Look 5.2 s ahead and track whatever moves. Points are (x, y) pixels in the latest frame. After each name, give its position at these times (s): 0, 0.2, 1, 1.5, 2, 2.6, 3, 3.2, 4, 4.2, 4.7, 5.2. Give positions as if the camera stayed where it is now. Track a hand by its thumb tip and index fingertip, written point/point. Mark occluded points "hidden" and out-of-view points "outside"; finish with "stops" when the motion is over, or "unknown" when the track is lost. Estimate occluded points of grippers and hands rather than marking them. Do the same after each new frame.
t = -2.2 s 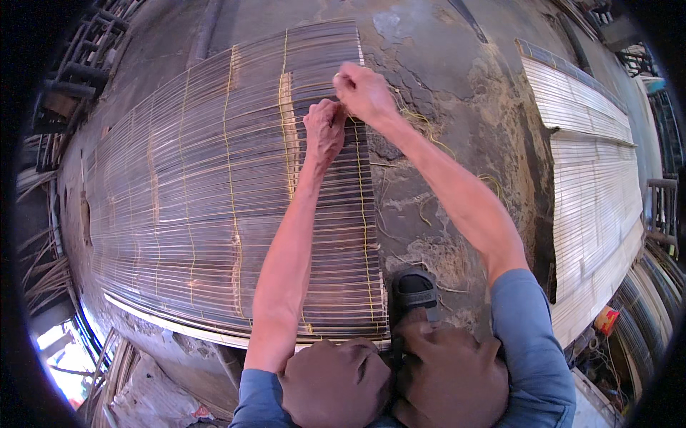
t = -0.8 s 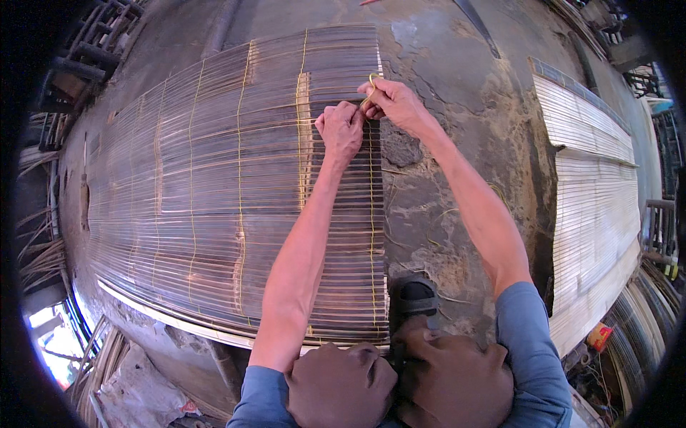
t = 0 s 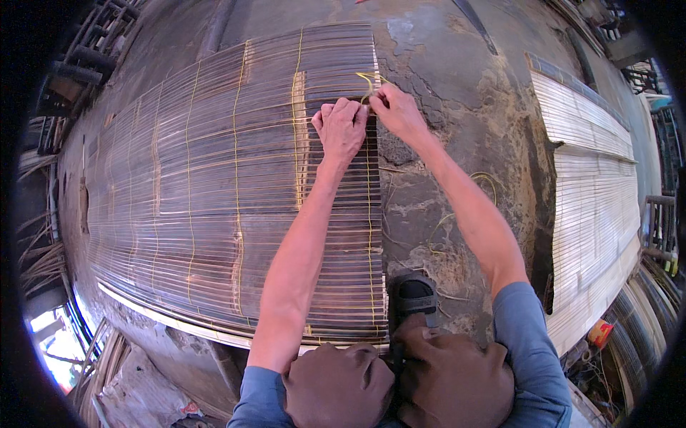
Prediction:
dark bamboo slat blind: (238, 187) (238, 184) (237, 189) (232, 206) (226, 217) (228, 214) (227, 208) (232, 206) (228, 197) (229, 207) (230, 194) (230, 192)
yellow string: (371, 83) (437, 142) (351, 75) (395, 201) (395, 201) (395, 201) (395, 201) (395, 201) (547, 139) (486, 146) (441, 165) (516, 181)
left hand: (364, 111)/(359, 112) (360, 109)/(358, 106) (360, 103)/(358, 103) (359, 96)/(356, 100) (364, 260)/(360, 263) (366, 267)/(363, 270) (367, 258)/(366, 259) (366, 258)/(364, 259) (362, 250)/(360, 252) stops
right hand: (372, 100)/(379, 100) (386, 106)/(392, 109) (355, 77)/(362, 79) (369, 166)/(370, 176) (407, 277)/(402, 280) (375, 62)/(369, 72) outside/(372, 6) (393, 141)/(393, 160) unknown

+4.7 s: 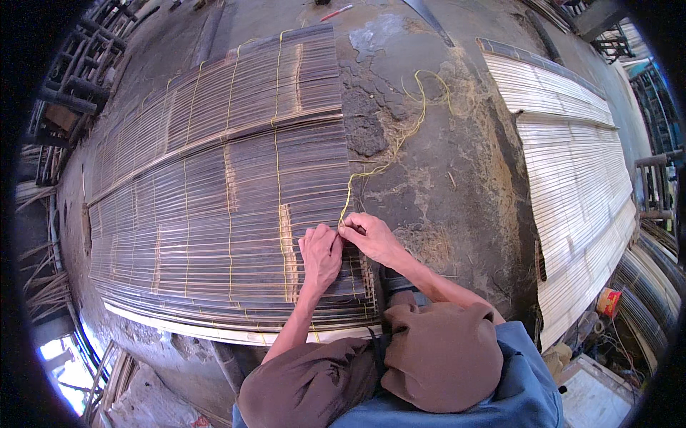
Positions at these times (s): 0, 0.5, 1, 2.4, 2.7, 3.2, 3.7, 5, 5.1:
dark bamboo slat blind: (223, 193) (223, 191) (222, 198) (229, 205) stops
yellow string: (399, 144) (472, 147) (447, 132) (371, 168) (362, 170) (353, 165) (356, 173) (350, 165) (350, 164)
left hand: (340, 237)/(338, 239) (342, 236)/(340, 239) (342, 235)/(340, 237) (340, 232)/(338, 231) (337, 228)/(335, 229) (335, 227)/(335, 228) (342, 226)/(339, 228) (335, 219)/(334, 221) (336, 220)/(336, 221)
right hand: (342, 228)/(344, 225) (583, 49)/(583, 58) (593, 70)/(592, 68) (364, 219)/(372, 224) (342, 203)/(351, 207) (337, 219)/(327, 216) (358, 215)/(366, 215) (336, 216)/(326, 210) (335, 219)/(327, 211)

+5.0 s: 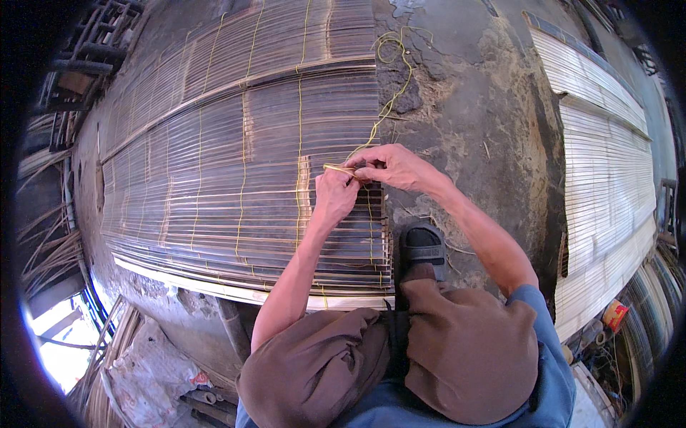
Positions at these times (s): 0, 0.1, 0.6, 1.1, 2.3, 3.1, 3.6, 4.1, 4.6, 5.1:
yellow string: (381, 118) (381, 117) (389, 103) (403, 128) (486, 82) (417, 174) (408, 145) (420, 155) (428, 161) (370, 111)
left hand: (359, 177)/(357, 178) (360, 178)/(359, 179) (370, 184)/(362, 181) (364, 176)/(359, 173) (366, 167)/(364, 179) (365, 167)/(361, 177) (363, 168)/(357, 171) (377, 182)/(365, 180) (363, 170)/(360, 173) (361, 163)/(359, 167)
right hand: (360, 173)/(350, 166) (359, 175)/(350, 167) (365, 158)/(371, 156) (391, 180)/(398, 181) unknown

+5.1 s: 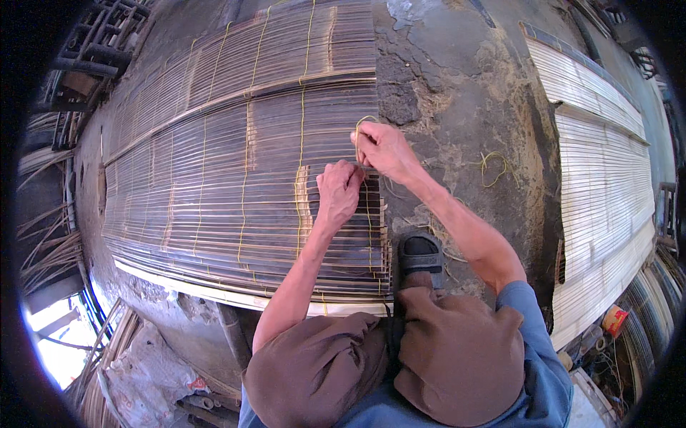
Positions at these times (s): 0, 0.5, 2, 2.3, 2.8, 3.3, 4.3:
yellow string: (370, 123) (417, 148) (427, 142) (434, 159) (414, 128) (413, 128) (418, 147)
right hand: (357, 134)/(365, 148) (362, 161)/(362, 159) (382, 147)/(392, 155) (391, 156)/(394, 166) (367, 148)/(360, 151) (381, 147)/(390, 152) (365, 147)/(367, 147)

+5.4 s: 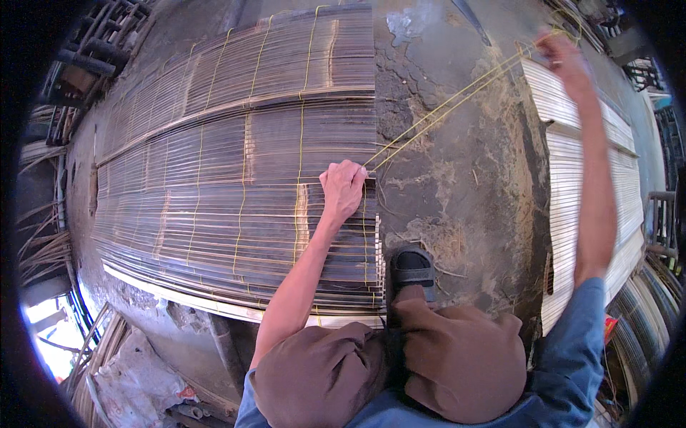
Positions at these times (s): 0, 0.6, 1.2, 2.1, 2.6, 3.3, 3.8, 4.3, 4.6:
yellow string: (472, 90) (438, 140) (430, 151) (423, 137) (422, 141) (426, 144) (419, 138) (443, 66) (465, 127)
left hand: (364, 170)/(361, 175) (364, 169)/(361, 176) (367, 173)/(361, 174) (360, 161)/(356, 170) (365, 166)/(359, 167) (358, 162)/(355, 160) (353, 156)/(351, 158) (361, 157)/(360, 164) (361, 158)/(360, 166)
right hand: (546, 36)/(538, 40) (450, 173)/(450, 172) (365, 149)/(372, 149) (366, 140)/(359, 145) (367, 144)/(374, 145) (386, 143)/(388, 150) (365, 128)/(368, 134) outside (591, 67)/(593, 69)

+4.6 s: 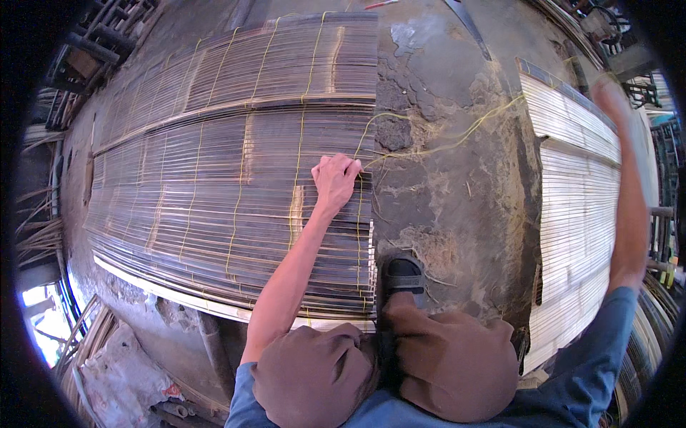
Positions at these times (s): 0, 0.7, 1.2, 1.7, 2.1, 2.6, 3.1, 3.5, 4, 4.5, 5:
yellow string: (461, 139) (425, 150) (424, 147) (409, 129) (408, 135) (425, 152) (372, 114) (408, 137) (416, 139) (420, 92) (403, 102)
left hand: (358, 165)/(356, 172) (356, 165)/(351, 167) (359, 163)/(355, 165) (356, 158)/(353, 162) (358, 160)/(355, 163) (357, 157)/(352, 160) (353, 154)/(352, 156) (359, 158)/(356, 157) (357, 153)/(354, 154) stops
right hand: (589, 84)/(591, 87) (355, 156)/(356, 158) (381, 165)/(386, 170) (363, 135)/(358, 140) (354, 146)/(357, 143) (380, 159)/(382, 162) (363, 136)/(362, 142) (359, 137)/(368, 137) (380, 141)/(380, 149) (469, 55)/(471, 52) (505, 133)/(507, 133)

